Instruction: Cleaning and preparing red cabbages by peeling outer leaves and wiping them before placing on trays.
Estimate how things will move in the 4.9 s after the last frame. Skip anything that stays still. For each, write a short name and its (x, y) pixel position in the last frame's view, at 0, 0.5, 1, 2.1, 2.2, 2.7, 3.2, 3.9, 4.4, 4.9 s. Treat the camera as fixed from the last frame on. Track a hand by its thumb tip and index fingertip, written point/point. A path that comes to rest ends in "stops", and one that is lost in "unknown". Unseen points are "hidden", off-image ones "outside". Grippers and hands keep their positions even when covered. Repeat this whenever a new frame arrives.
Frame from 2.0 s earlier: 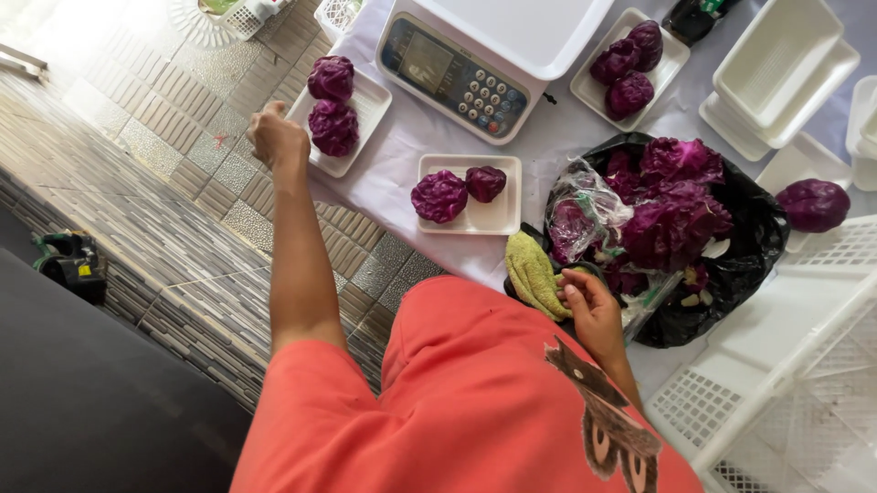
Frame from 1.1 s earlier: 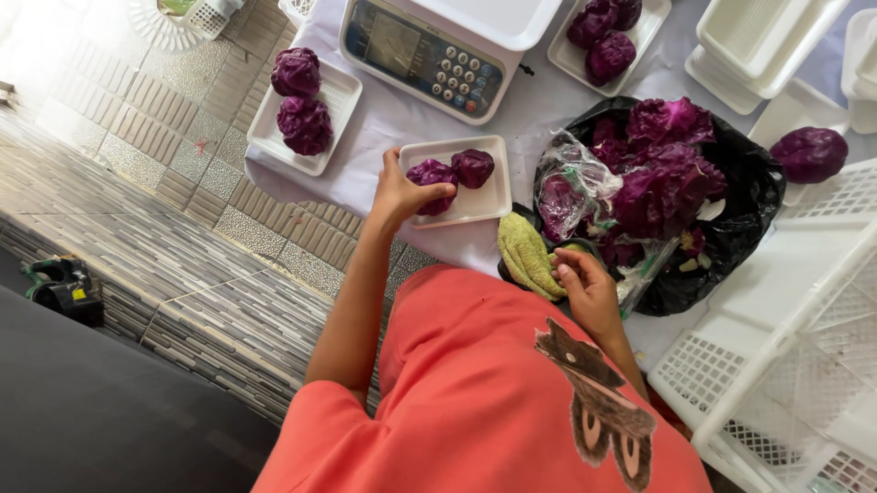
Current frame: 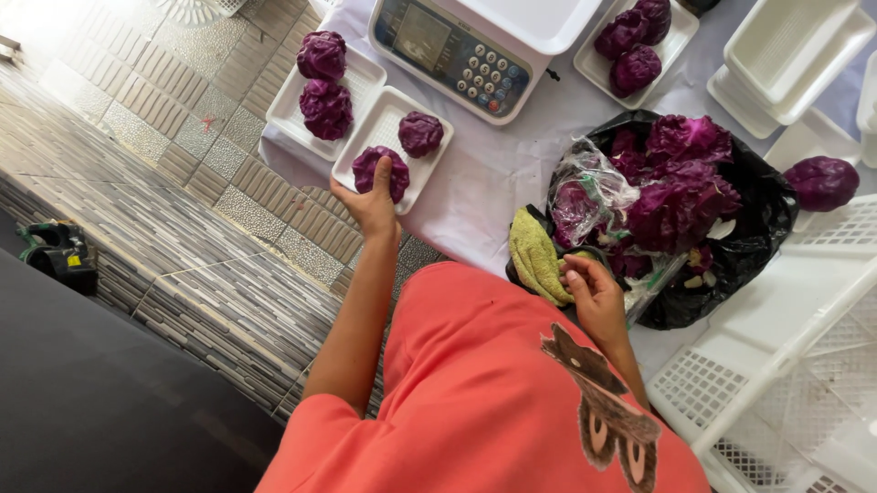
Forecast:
green-handled knife: (656, 283) (656, 283) (656, 283) (665, 279) (665, 284) (681, 280) (695, 267) (518, 176) (509, 180) (499, 184)
black plastic bag of cabbage scraps: (673, 219) (673, 219) (673, 219) (673, 219) (673, 219) (673, 219) (673, 219) (646, 212) (664, 216) (664, 216)
crumpled clear plastic wrap: (592, 192) (592, 192) (592, 192) (655, 173) (673, 177) (708, 179) (729, 189) (729, 189) (729, 189) (686, 169)
left hand: (390, 155)/(332, 170) (392, 157)/(344, 169) (419, 173)/(378, 131) (634, 263)/(674, 169) (643, 268)/(698, 177) (677, 233)/(727, 191) (682, 271)/(708, 206) (517, 187)/(519, 165) (566, 186)/(571, 145) (703, 252)/(720, 221)
right hand: (572, 272)/(566, 256) (571, 272)/(565, 256) (568, 272)/(564, 257) (671, 281)/(685, 265) (679, 285)/(687, 271) (672, 278)/(710, 269) (679, 277)/(698, 270) (675, 258)/(720, 256) (687, 233)/(694, 227) (723, 270)/(737, 254)

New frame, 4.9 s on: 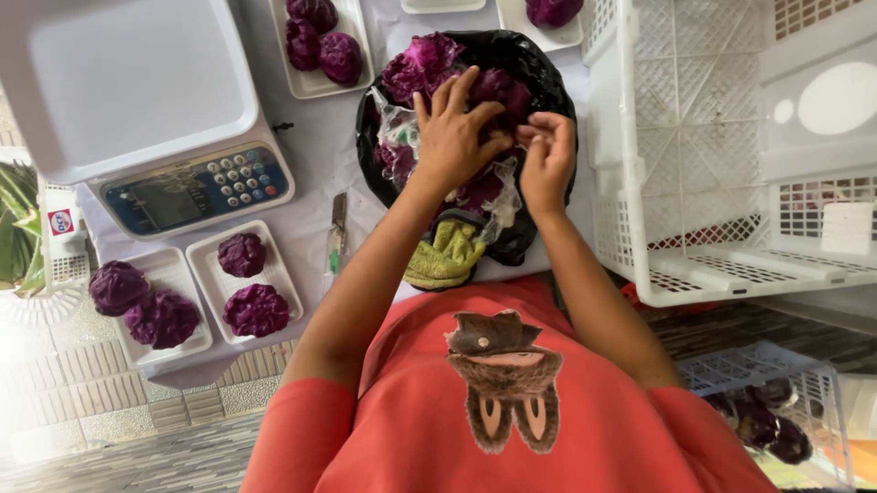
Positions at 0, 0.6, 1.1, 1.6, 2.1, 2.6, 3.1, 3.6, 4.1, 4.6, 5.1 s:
pile of loose red cabbage leaves: (473, 96) (476, 101) (470, 106) (472, 101) (476, 106) (461, 98) (440, 128) (459, 141) (470, 148) stops
crumpled clear plastic wrap: (399, 129) (398, 136) (398, 136) (398, 136) (398, 136) (408, 141) (439, 123) (449, 98) (458, 89) stops
yellow-green cloth: (445, 255) (445, 255) (445, 255) (445, 255) (445, 255) (445, 255) (445, 255) (445, 255) (445, 255) (445, 255) (420, 265)
left hand: (513, 141)/(501, 106) (477, 117)/(475, 97) (468, 119)/(480, 76) (491, 123)/(501, 87) (464, 110)/(485, 98) (380, 79)/(373, 79) (331, 49)/(338, 52) (439, 178)/(413, 121) (430, 136)/(410, 118) (418, 222)/(406, 201) (459, 163)/(452, 147)
right hand: (541, 137)/(535, 119) (532, 137)/(532, 139) (500, 165)/(523, 157) (564, 121)/(579, 126) (539, 118)/(617, 69) (420, 161)/(408, 71) (470, 127)/(466, 106) (471, 97)/(478, 45) (496, 229)/(488, 210) (466, 211)/(470, 180) (429, 246)/(420, 242)

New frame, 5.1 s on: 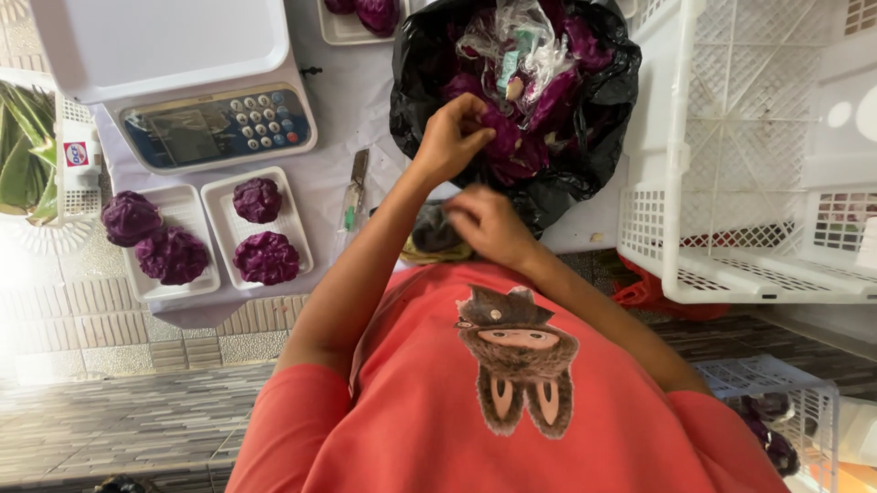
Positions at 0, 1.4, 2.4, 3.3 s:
pile of loose red cabbage leaves: (518, 120) (513, 92) (518, 91) (516, 83)
left hand: (491, 132)/(486, 113) (437, 146)/(425, 144) (472, 110)/(480, 65) (429, 137)/(432, 127)
right hand: (450, 214)/(442, 209) (453, 136)/(457, 107) (475, 155)/(470, 124) (499, 147)/(495, 142)

